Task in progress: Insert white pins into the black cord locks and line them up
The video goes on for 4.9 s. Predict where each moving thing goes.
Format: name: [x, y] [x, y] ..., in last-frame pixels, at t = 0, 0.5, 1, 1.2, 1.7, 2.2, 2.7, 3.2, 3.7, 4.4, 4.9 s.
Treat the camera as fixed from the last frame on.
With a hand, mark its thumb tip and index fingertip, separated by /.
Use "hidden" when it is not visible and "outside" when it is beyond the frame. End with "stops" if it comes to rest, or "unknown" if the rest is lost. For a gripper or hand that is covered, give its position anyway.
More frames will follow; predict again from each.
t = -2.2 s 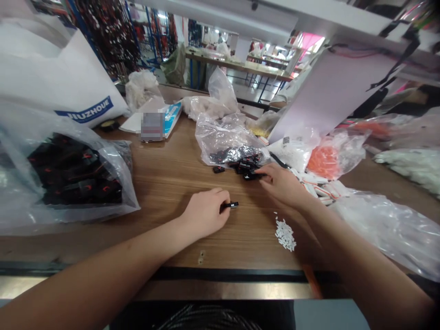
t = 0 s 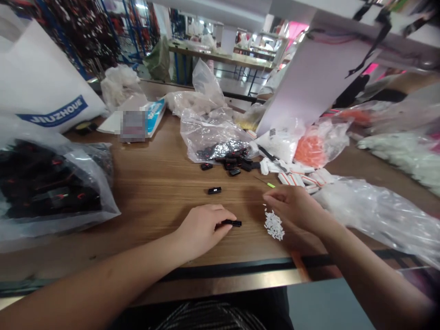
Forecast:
small white pin: hidden hidden hidden [275, 205] [277, 205] [259, 213] [235, 223] hidden hidden [235, 222] [235, 222]

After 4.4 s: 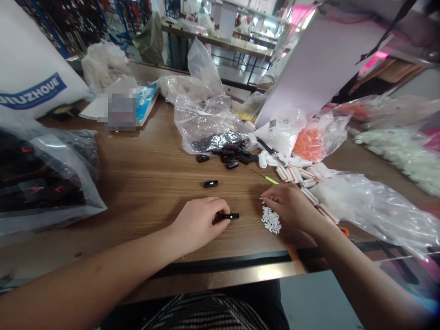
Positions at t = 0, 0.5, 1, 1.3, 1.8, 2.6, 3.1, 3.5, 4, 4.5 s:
black cord lock: [231, 216] [231, 216] [231, 216] [230, 217] [228, 217] [226, 216] [236, 203] [211, 194] stops
black cord lock: [232, 165] [232, 165] [232, 165] [232, 165] [232, 165] [232, 165] [232, 165] [232, 165] [234, 175] [230, 217]
small white pin: [261, 199] [261, 199] [250, 205] [244, 209] [231, 217] [231, 217] hidden hidden hidden hidden
left hand: [226, 220]/[226, 218] [226, 220]/[226, 217] [226, 220]/[227, 217] [225, 221]/[227, 219] [225, 220]/[227, 218] [225, 220]/[226, 218] [231, 223]/[231, 216] [235, 240]/[228, 243] [230, 225]/[230, 227] [225, 227]/[233, 217]
right hand: [266, 199]/[277, 212] [267, 199]/[280, 213] [265, 199]/[272, 209] [241, 213]/[242, 217] [234, 215]/[237, 220] [239, 221]/[240, 228] [233, 205]/[230, 206] [225, 181]/[222, 181] [237, 179]/[231, 176] [230, 218]/[241, 230]

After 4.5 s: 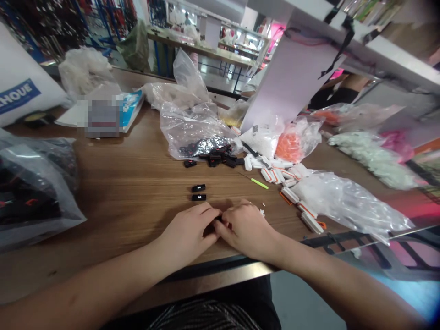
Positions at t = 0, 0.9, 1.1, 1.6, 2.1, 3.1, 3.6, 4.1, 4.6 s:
right hand: [217, 220]/[228, 231] [269, 203]/[270, 209] [266, 204]/[267, 209] [271, 207]/[275, 215] [271, 206]/[275, 216] [224, 221]/[224, 225] [221, 221]/[221, 228] [224, 228]/[220, 230] [256, 200]/[255, 203]

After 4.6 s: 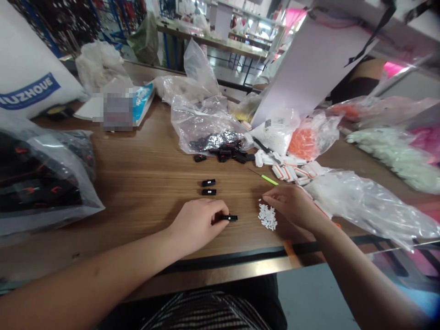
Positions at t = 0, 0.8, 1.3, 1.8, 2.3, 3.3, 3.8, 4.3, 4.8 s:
black cord lock: [230, 218] [229, 217] [227, 218] [225, 217] [229, 218] [209, 200] stops
black cord lock: hidden hidden hidden hidden hidden hidden [240, 166] [237, 197] [233, 223]
small white pin: [260, 200] [245, 209] [233, 216] [229, 218] hidden hidden hidden hidden hidden
left hand: [224, 221]/[224, 218] [225, 221]/[224, 218] [224, 220]/[225, 219] [224, 221]/[224, 219] [225, 220]/[225, 219] [231, 261]/[221, 259] [233, 253]/[222, 255] [230, 229]/[223, 234] [229, 227]/[231, 225]
right hand: [267, 197]/[265, 201] [264, 197]/[263, 200] [237, 214]/[238, 219] [235, 218]/[232, 224] [236, 219]/[232, 218] [234, 169]/[231, 170] [237, 171]/[237, 169] [235, 200]/[232, 194] [238, 226]/[232, 218]

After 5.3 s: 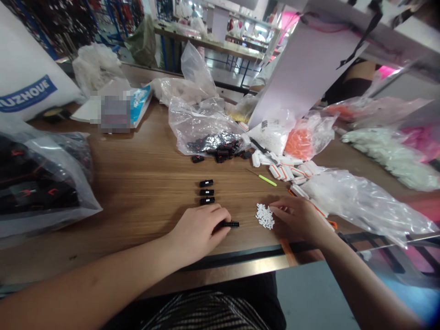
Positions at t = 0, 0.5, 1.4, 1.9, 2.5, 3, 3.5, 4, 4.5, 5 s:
small white pin: hidden hidden hidden hidden hidden [267, 202] [257, 208] [246, 215] [231, 224] [230, 224]
right hand: [274, 208]/[270, 210] [274, 209]/[272, 212] [274, 210]/[273, 213] [239, 225]/[239, 231] [235, 228]/[231, 231] [271, 198]/[269, 201] unknown

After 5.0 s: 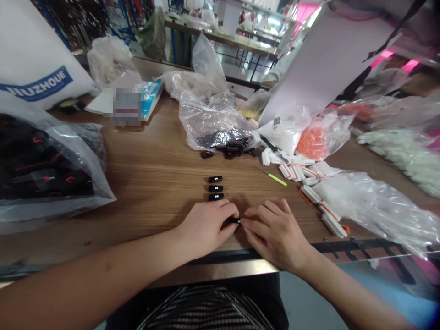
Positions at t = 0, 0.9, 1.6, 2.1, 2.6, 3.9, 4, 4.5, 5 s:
black cord lock: [235, 220] [216, 204] stops
black cord lock: hidden hidden [234, 151] [232, 149] [241, 189] [244, 233] stops
left hand: [235, 224]/[235, 223] [247, 284]/[235, 276] [247, 268]/[234, 264] [247, 265]/[234, 261] [244, 236]/[243, 235] [239, 236]/[241, 234] stops
right hand: [249, 227]/[241, 227] [224, 206]/[223, 207] [234, 154]/[229, 147] [231, 154]/[227, 147] [242, 193]/[237, 189] [288, 217]/[283, 219] [291, 216]/[285, 217] [290, 210]/[286, 211] [294, 211]/[288, 210]

